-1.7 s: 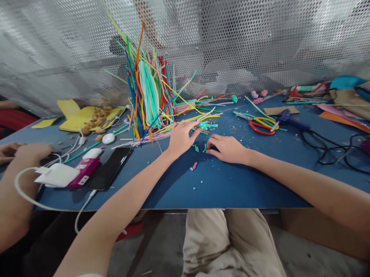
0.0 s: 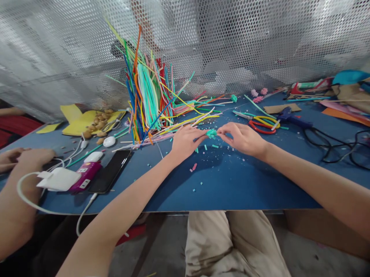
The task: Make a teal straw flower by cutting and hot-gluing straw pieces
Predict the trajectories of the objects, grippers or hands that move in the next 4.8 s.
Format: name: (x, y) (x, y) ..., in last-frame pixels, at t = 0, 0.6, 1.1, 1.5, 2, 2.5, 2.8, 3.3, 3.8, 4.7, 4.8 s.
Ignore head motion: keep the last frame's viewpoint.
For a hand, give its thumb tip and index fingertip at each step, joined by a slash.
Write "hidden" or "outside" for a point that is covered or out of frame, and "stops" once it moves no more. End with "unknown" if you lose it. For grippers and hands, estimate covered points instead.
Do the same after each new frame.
right hand: (222, 137)/(220, 135) (223, 139)/(220, 140) (224, 137)/(222, 140) (225, 133)/(226, 128) (222, 134)/(220, 133) (221, 134)/(221, 134) (222, 132)/(220, 133) (224, 130)/(222, 131) stops

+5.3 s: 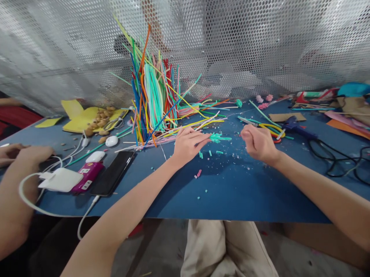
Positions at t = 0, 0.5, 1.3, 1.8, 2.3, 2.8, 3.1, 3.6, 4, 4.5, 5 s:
teal straw flower: (217, 138) (219, 139) (214, 132) (212, 132) (212, 132) (216, 134) (215, 135) (214, 134) (214, 135) (217, 138) (223, 144)
scissors with red and yellow handles: (265, 129) (265, 129) (265, 129) (265, 129) (265, 129) (265, 129) (262, 129) (261, 127) (264, 113) (253, 139) (245, 145)
short teal straw piece: (219, 152) (219, 152) (219, 152) (226, 165) hidden hidden hidden hidden hidden hidden hidden
left hand: (210, 141)/(211, 135) (212, 142)/(212, 137) (208, 137)/(208, 132) (206, 136)/(206, 131) (207, 136)/(206, 131) (210, 138)/(209, 135) (208, 138)/(209, 135) (208, 137)/(207, 135) (210, 138)/(210, 131) (209, 140)/(211, 135) (214, 146)/(216, 141)
right hand: (243, 133)/(242, 139) (242, 150)/(240, 119) (224, 161)/(219, 166) (232, 172)/(231, 166) (226, 158)/(223, 159) (279, 109)/(275, 112) (266, 134)/(266, 127) (261, 130)/(270, 129) (255, 123)/(268, 117) (243, 148)/(255, 141) (237, 157)/(250, 148)

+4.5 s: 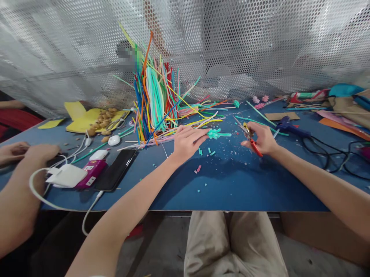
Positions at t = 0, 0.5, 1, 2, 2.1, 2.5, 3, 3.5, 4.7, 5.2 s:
teal straw flower: (215, 134) (220, 139) stops
scissors with red and yellow handles: (249, 135) (242, 141) (241, 146) (242, 146) (241, 146) (241, 146) (241, 147) (242, 142) (250, 129) (250, 129)
left hand: (208, 136)/(209, 132) (212, 142)/(214, 137) (214, 142)/(214, 137) (216, 143)/(217, 139) (217, 143)/(217, 139) (216, 143)/(217, 140) (216, 143)/(217, 140) (214, 141)/(214, 137) (214, 140)/(214, 136) (216, 143)/(215, 140)
right hand: (239, 144)/(250, 138) (234, 152)/(246, 144) (232, 155)/(240, 149) (232, 155)/(240, 148) (232, 155)/(240, 148) (232, 154)/(241, 148) (233, 150)/(242, 147) (233, 146)/(247, 145) (233, 140)/(230, 139) (232, 142)/(229, 139)

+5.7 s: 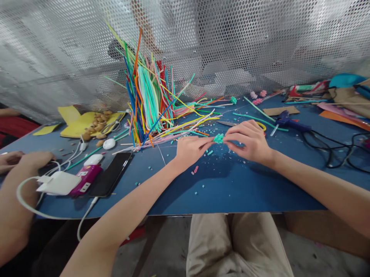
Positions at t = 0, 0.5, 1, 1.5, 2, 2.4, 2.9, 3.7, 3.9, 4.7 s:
right hand: (227, 142)/(225, 140) (229, 140)/(228, 141) (229, 141)/(227, 141) (230, 140)/(229, 136) (233, 136)/(231, 135) (232, 137)/(230, 138) (229, 137)/(230, 142) (226, 138)/(232, 148) (227, 137)/(232, 149) (225, 140)/(231, 152)

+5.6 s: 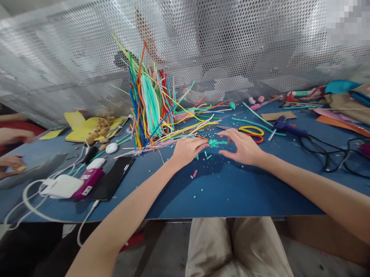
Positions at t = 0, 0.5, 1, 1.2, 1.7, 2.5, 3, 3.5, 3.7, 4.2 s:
right hand: (221, 151)/(219, 136) (221, 151)/(216, 145) (224, 144)/(220, 144) (225, 143)/(222, 141) (227, 140)/(225, 139) (227, 141)/(226, 142) stops

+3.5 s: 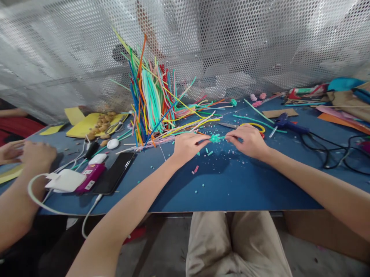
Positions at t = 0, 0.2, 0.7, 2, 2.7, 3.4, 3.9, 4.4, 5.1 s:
left hand: (211, 142)/(210, 139) (210, 141)/(210, 140) (209, 141)/(208, 141) (210, 140)/(209, 139) (204, 138)/(207, 137) (208, 139)/(207, 138) stops

